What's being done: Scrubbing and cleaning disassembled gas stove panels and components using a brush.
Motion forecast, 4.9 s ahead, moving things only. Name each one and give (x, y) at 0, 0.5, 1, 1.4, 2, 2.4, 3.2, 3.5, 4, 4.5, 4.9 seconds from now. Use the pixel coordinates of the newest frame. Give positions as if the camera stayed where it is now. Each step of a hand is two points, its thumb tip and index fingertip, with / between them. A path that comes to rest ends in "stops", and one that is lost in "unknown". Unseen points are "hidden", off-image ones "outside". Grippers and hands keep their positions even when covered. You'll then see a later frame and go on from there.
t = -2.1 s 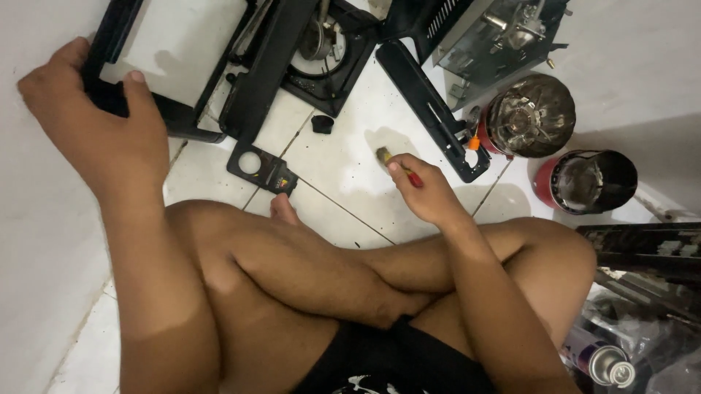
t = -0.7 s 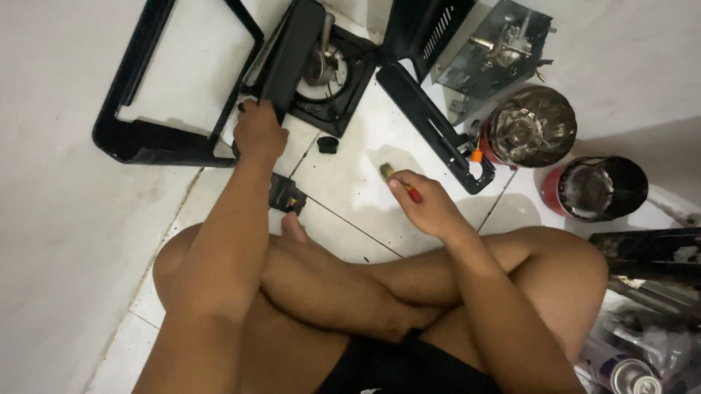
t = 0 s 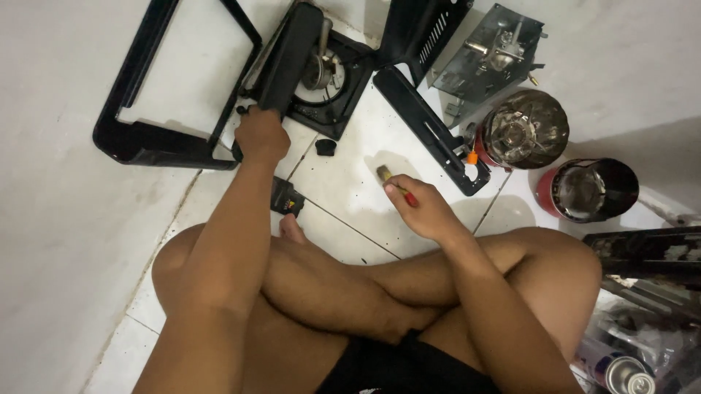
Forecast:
long black stove panel: (283, 71) (282, 69) (286, 60) (296, 49) (307, 67) (301, 76) (259, 104) (228, 103) (174, 104) (181, 95) (277, 83)
yellow brush with red tip: (396, 186) (396, 187) (396, 186) (396, 186) (395, 186) (399, 182) (398, 221) (388, 215) (381, 214) (337, 166) (417, 180)
left hand: (271, 125)/(271, 130) (276, 121)/(274, 127) (278, 108)/(278, 115) (279, 100)/(277, 107) (285, 107)/(293, 113) (285, 117)/(291, 120) (235, 93)/(260, 97) (203, 90)/(241, 92) (169, 97)/(198, 74) (161, 88)/(201, 73) (246, 138)/(300, 93)
right hand: (390, 186)/(386, 189) (388, 187)/(384, 189) (388, 187)/(384, 190) (387, 187)/(385, 190) (390, 185)/(386, 187) (397, 181)/(388, 183) (346, 224)/(345, 204) (339, 213)/(337, 205) (331, 201)/(337, 200) (317, 168)/(316, 154) (446, 157)/(421, 159)

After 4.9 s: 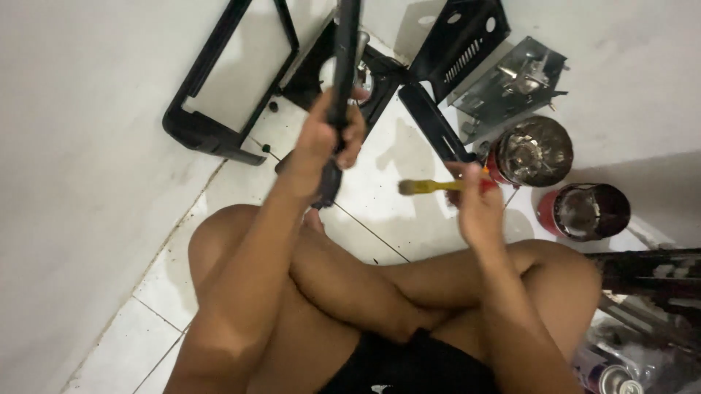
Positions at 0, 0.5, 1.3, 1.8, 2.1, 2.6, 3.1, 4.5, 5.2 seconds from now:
long black stove panel: (343, 82) (440, 95) (413, 106) (438, 112) (455, 113) (412, 105) (410, 111) (417, 118) (429, 120)
yellow brush with red tip: (444, 186) (516, 192) (483, 225) (478, 216) (469, 219) (443, 246) (442, 245) (443, 255) (452, 259)
left hand: (323, 128)/(364, 93) (404, 116)/(462, 112) (390, 149)/(428, 166) (404, 171)/(421, 185) (418, 178)/(425, 196) (393, 164)/(417, 172) (382, 163)/(422, 172) (368, 149)/(419, 154) (393, 165)/(416, 148)
right hand: (475, 167)/(448, 167) (565, 203)/(547, 185) (486, 224)/(465, 206) (452, 191)/(447, 186) (447, 194)/(442, 188) (422, 218)/(416, 220) (423, 220)/(417, 219) (415, 237)/(403, 237) (416, 239)/(409, 246)

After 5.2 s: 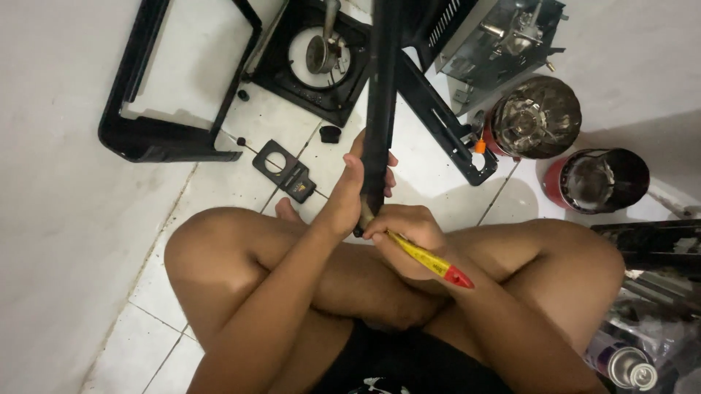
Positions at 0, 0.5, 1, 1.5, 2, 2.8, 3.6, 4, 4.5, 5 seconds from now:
long black stove panel: (381, 93) (416, 103) (476, 149) (471, 133) (406, 90) (333, 84) (343, 87) (299, 81) (291, 95) (361, 109)
yellow brush with red tip: (414, 250) (438, 218) (535, 173) (521, 177) (431, 227) (416, 229) (434, 188) (428, 200) (431, 203) (433, 207)
left hand: (341, 151)/(377, 125) (376, 163)/(401, 139) (425, 222)/(431, 189) (398, 222)/(423, 185) (385, 181)/(397, 152) (344, 146)/(353, 126) (385, 159)/(374, 141) (365, 165)/(347, 105) (311, 144)/(366, 112) (345, 140)/(403, 148)
right hand: (374, 230)/(367, 239) (411, 189)/(397, 191) (528, 133)/(516, 124) (500, 142)/(489, 139) (401, 196)/(392, 203) (386, 211)/(382, 214) (412, 189)/(401, 182) (411, 179)/(406, 166) (405, 211)/(384, 205) (405, 198)/(391, 201)

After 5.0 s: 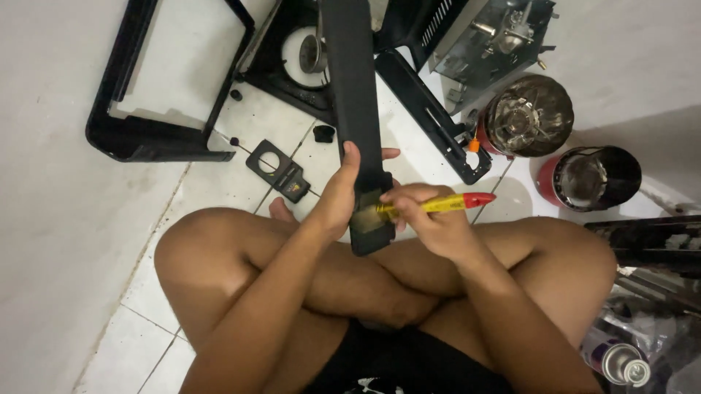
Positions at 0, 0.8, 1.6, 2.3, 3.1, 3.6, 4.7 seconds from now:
long black stove panel: (355, 109) (343, 107) (335, 110) (350, 105) (352, 108) stops
yellow brush with red tip: (427, 206) (420, 235) (465, 217) (400, 220) stops
left hand: (339, 141)/(396, 148) (317, 136)/(380, 145) (305, 137)/(390, 138) (322, 151)/(399, 143) (324, 154)/(396, 147) stops
right hand: (399, 198)/(385, 200) (390, 217)/(378, 231) (439, 178)/(421, 183) (379, 208)/(381, 186) (377, 208)/(379, 189) (380, 204)/(384, 189) (379, 205)/(380, 195)

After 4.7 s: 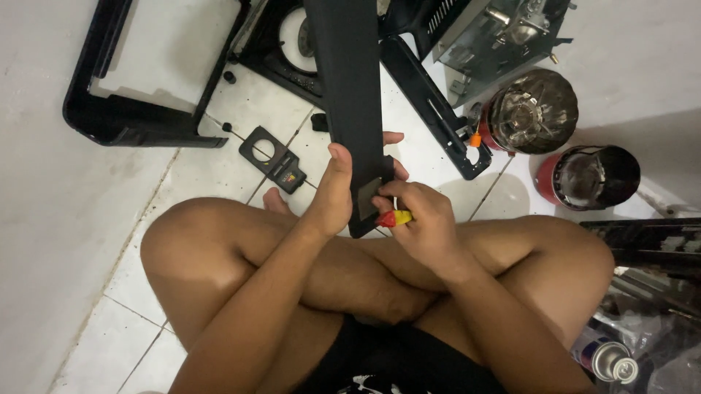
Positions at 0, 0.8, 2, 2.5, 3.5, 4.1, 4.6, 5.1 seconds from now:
left hand: (320, 145)/(398, 140) (318, 144)/(396, 138) (323, 145)/(395, 139) (327, 145)/(396, 137) (308, 135)/(389, 131) (313, 134)/(394, 134) (314, 139)/(393, 136) (311, 140)/(394, 138)

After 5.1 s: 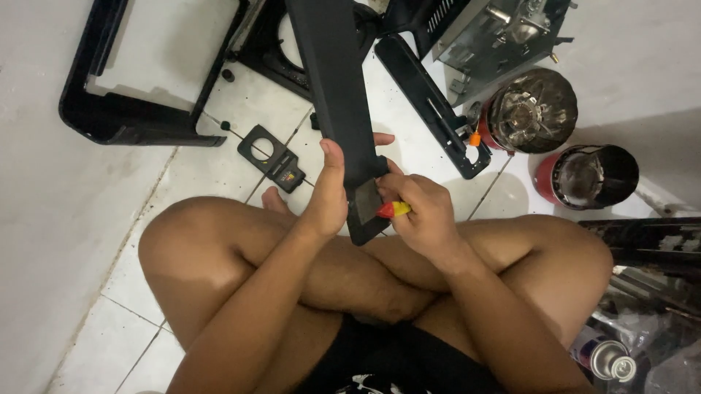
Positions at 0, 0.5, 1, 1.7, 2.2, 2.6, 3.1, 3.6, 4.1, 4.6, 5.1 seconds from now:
long black stove panel: (340, 98) (337, 99) (332, 100) (354, 104) (343, 103) (349, 102) (339, 93) (339, 91) (340, 94) (412, 110) (446, 164)
yellow brush with red tip: (398, 208) (395, 212) (407, 216) (411, 192) (453, 194) (439, 190) (437, 187) (434, 192) (428, 182) (454, 167) (458, 175)
left hand: (311, 140)/(393, 137) (309, 135)/(390, 132) (306, 135)/(390, 132) (333, 144)/(399, 140) (326, 130)/(386, 136) (335, 129)/(387, 136) (348, 129)/(377, 134) (350, 127)/(381, 134) (347, 127)/(381, 132) (398, 164)/(391, 139) (401, 183)/(399, 141)
right hand: (385, 196)/(378, 183) (386, 198)/(380, 187) (382, 194)/(384, 190) (395, 178)/(399, 177) (497, 174)/(423, 172) (427, 170)/(415, 149) (435, 170)/(409, 176) (427, 183)/(412, 191) (409, 171)/(403, 175) (445, 169)/(446, 148) (418, 179)/(443, 163)

